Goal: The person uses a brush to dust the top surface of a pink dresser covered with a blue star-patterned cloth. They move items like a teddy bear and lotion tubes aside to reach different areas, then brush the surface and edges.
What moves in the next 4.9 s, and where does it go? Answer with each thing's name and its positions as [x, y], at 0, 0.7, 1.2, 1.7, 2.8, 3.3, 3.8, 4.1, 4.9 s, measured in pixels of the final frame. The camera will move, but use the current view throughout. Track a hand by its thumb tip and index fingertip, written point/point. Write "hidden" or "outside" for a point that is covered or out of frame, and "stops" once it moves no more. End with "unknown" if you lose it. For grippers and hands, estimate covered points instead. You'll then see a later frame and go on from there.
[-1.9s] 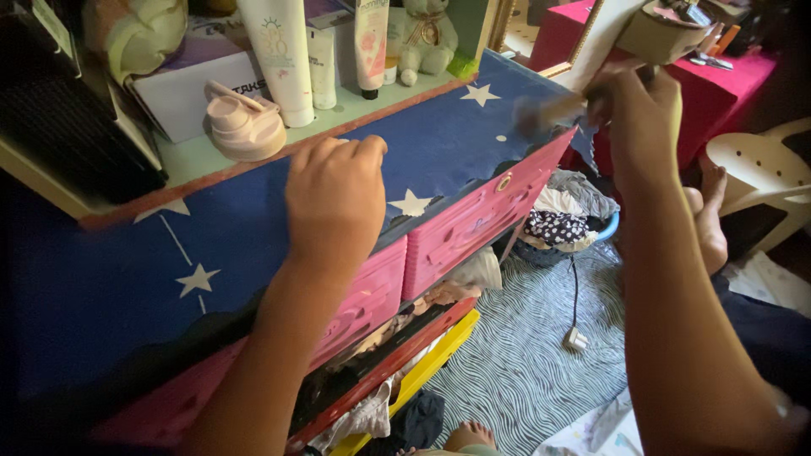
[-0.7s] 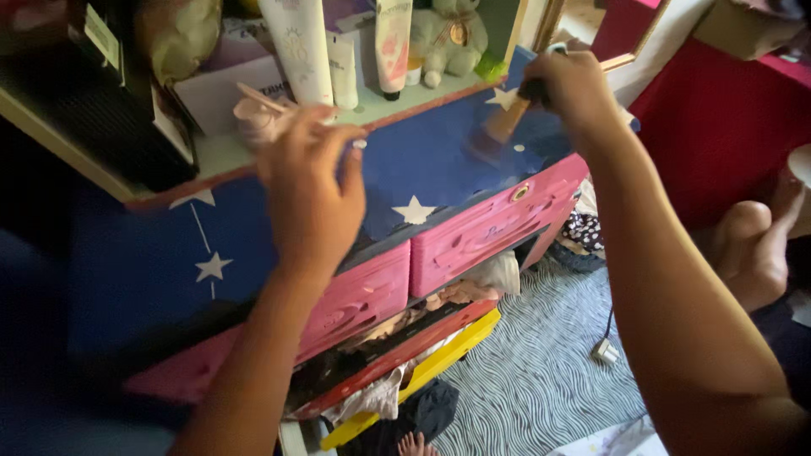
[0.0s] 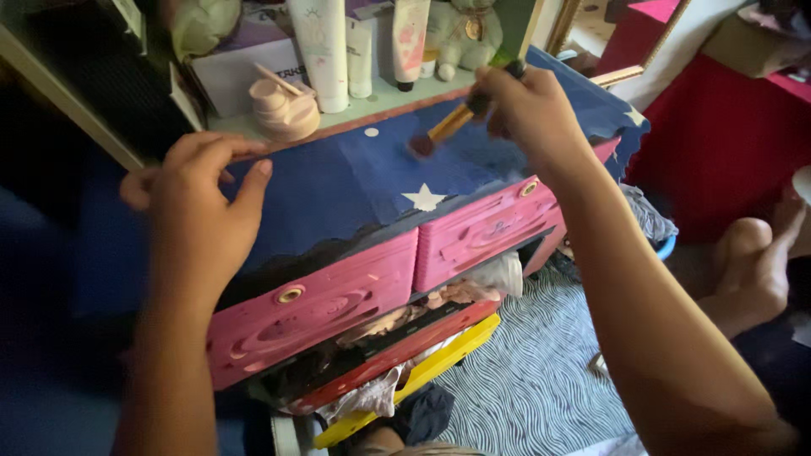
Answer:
makeup brush with black and gold handle: [464, 113] [450, 129] [428, 136] [404, 145] [401, 128] [366, 109] [285, 145] [305, 152] [371, 127]
left hand: [269, 173]/[261, 156] [221, 219]/[220, 199] [206, 223]/[207, 193] [209, 229]/[207, 206] [124, 196]/[133, 184] [131, 200]/[143, 189] [114, 202]/[130, 181] [125, 197]/[132, 181] [115, 209]/[127, 189]
right hand: [486, 69]/[477, 96] [462, 81]/[458, 112] [444, 98]/[441, 128] [425, 107]/[420, 133] [420, 97]/[418, 119] [373, 70]/[374, 95] [295, 111]/[300, 131] [322, 115]/[323, 131] [393, 89]/[383, 114]

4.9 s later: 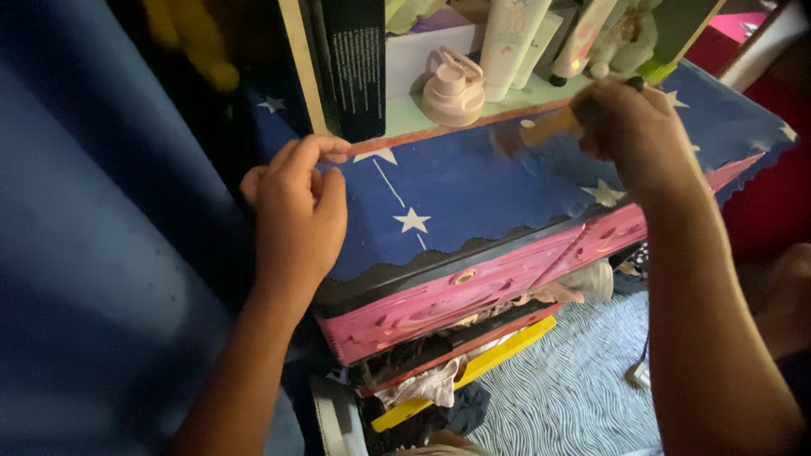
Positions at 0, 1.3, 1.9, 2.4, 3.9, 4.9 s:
makeup brush with black and gold handle: [565, 120] [449, 131] [443, 90] [445, 110] [590, 90] [599, 109]
left hand: [332, 175]/[346, 156] [307, 214]/[281, 172] [350, 203]/[330, 164] [362, 211]/[345, 173] [360, 210]/[348, 174] [360, 213]/[350, 186]
right hand: [608, 84]/[583, 109] [479, 119]/[465, 125] [455, 79]/[453, 70] [450, 59]/[453, 85] [634, 59]/[620, 79] [633, 84]/[612, 101]

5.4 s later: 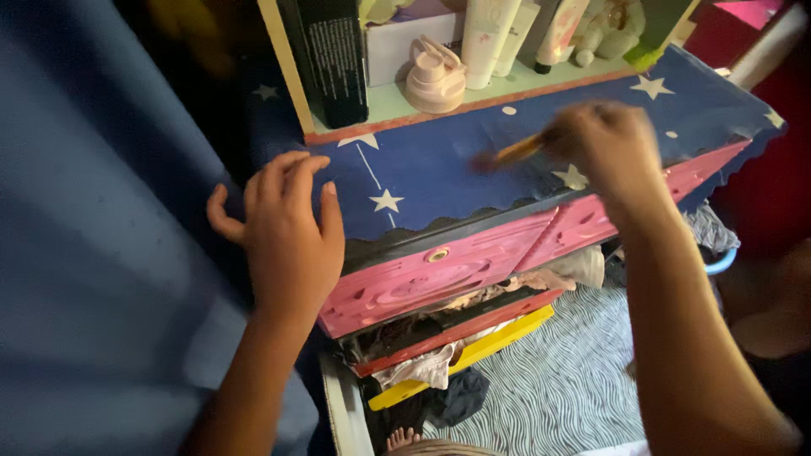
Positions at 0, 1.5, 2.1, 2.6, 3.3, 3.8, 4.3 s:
makeup brush with black and gold handle: [537, 142] [462, 136] [435, 165] [448, 125] [399, 123] [376, 118] [316, 133]
left hand: [330, 186]/[322, 164] [286, 190]/[302, 156] [281, 182]/[296, 156] [268, 177]/[279, 166] [240, 187]/[226, 158] [205, 212]/[210, 181] [182, 167]/[228, 140]
right hand: [567, 117]/[554, 129] [494, 101]/[477, 124] [462, 129]/[448, 144] [474, 98]/[459, 113] [413, 97]/[417, 113] [376, 86]/[377, 101] [324, 91]/[324, 106]

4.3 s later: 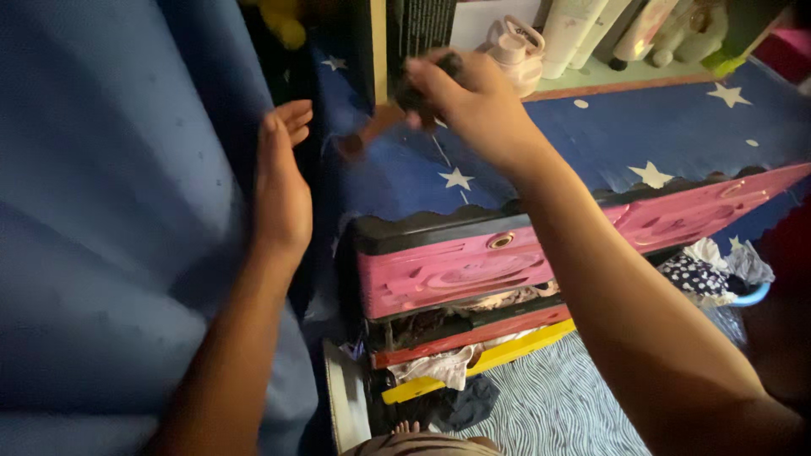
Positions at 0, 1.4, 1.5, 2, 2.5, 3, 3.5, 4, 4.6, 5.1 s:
makeup brush with black and gold handle: [397, 108] [394, 107] [411, 115] [429, 128] [442, 141] [427, 158] [413, 164] [412, 96] [383, 118] [421, 134]
left hand: [270, 124]/[305, 107] [269, 103]/[301, 87] [270, 103]/[297, 84] [284, 103]/[311, 84] [268, 116]/[295, 91] [276, 122]/[311, 100] [254, 122]/[288, 102] [230, 125]/[270, 103] [249, 132]/[284, 111] [352, 171]/[337, 122]
right hand: [415, 66]/[407, 82] [401, 70]/[395, 88] [415, 54]/[411, 89] [450, 80]/[443, 114] [465, 98]/[459, 117] [446, 113]/[438, 130] [414, 110]/[411, 141] [439, 70]/[436, 89] [407, 79]/[403, 105] [446, 100]/[437, 120]

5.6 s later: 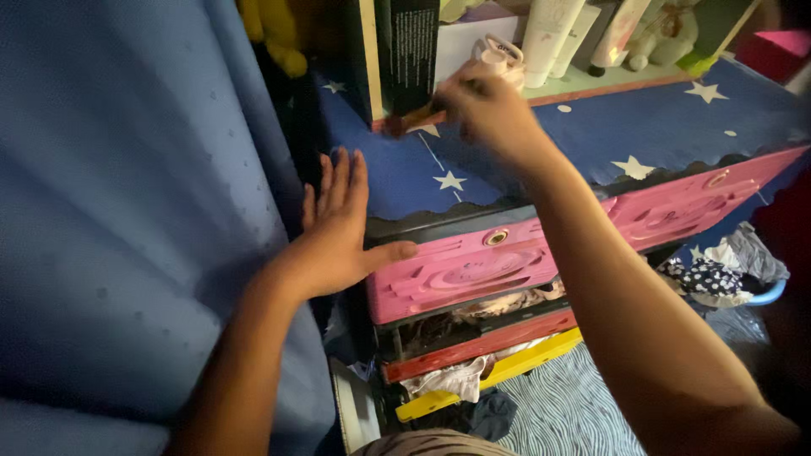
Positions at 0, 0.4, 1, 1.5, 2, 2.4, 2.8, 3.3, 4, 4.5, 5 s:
makeup brush with black and gold handle: [430, 110] [406, 125] [451, 115] [482, 128] [441, 118] [441, 159] [429, 118] [420, 124] [419, 144] [517, 134] [557, 141]
left hand: [414, 256]/[350, 156] [418, 260]/[351, 154] [396, 187]/[365, 128] [382, 147]/[365, 106] [354, 135]/[360, 103] [353, 145]/[351, 105] [339, 151]/[339, 110] [322, 150]/[325, 109] [326, 150]/[330, 105] [404, 155]/[410, 115] [485, 166]/[477, 121]
right hand: [449, 86]/[448, 101] [412, 104]/[408, 110] [454, 88]/[456, 93] [498, 95]/[488, 121] [470, 89]/[458, 112] [452, 106]/[441, 146] [452, 78]/[438, 112] [442, 75]/[432, 113] [433, 106]/[426, 144] [525, 88]/[521, 120] [572, 96]/[557, 123]

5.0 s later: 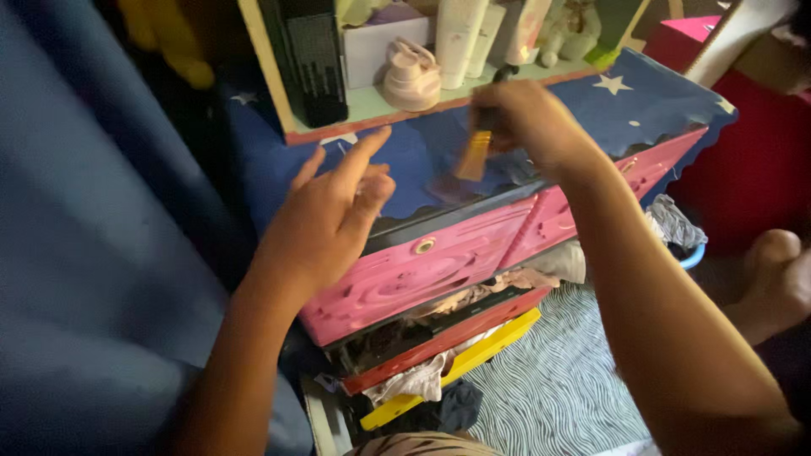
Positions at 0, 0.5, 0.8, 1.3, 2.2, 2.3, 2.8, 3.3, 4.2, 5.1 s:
makeup brush with black and gold handle: [480, 136] [577, 124] [630, 107] [654, 132] [725, 142] [774, 155] [737, 90] outside [650, 46] [650, 64]
blue star-patterned cloth: [446, 155] [446, 155] [446, 155] [446, 155] [446, 155] [474, 150] [448, 146] [468, 82] [412, 93] [451, 89]
left hand: [392, 180]/[385, 128] [490, 207]/[472, 153] [534, 208]/[519, 156] [587, 195]/[567, 135] [597, 209]/[595, 187] [589, 203]/[595, 176] [492, 200]/[487, 195] [503, 135]/[509, 108] [571, 99]/[588, 90] [570, 86]/[588, 90]
right hand: [488, 88]/[478, 116] [566, 113]/[558, 117] [646, 55]/[626, 86] [670, 96]/[662, 112] [751, 96]/[732, 118] [779, 110]/[770, 112] [720, 88]/[711, 87] outside [625, 59]/[619, 56] [675, 31]/[659, 46]

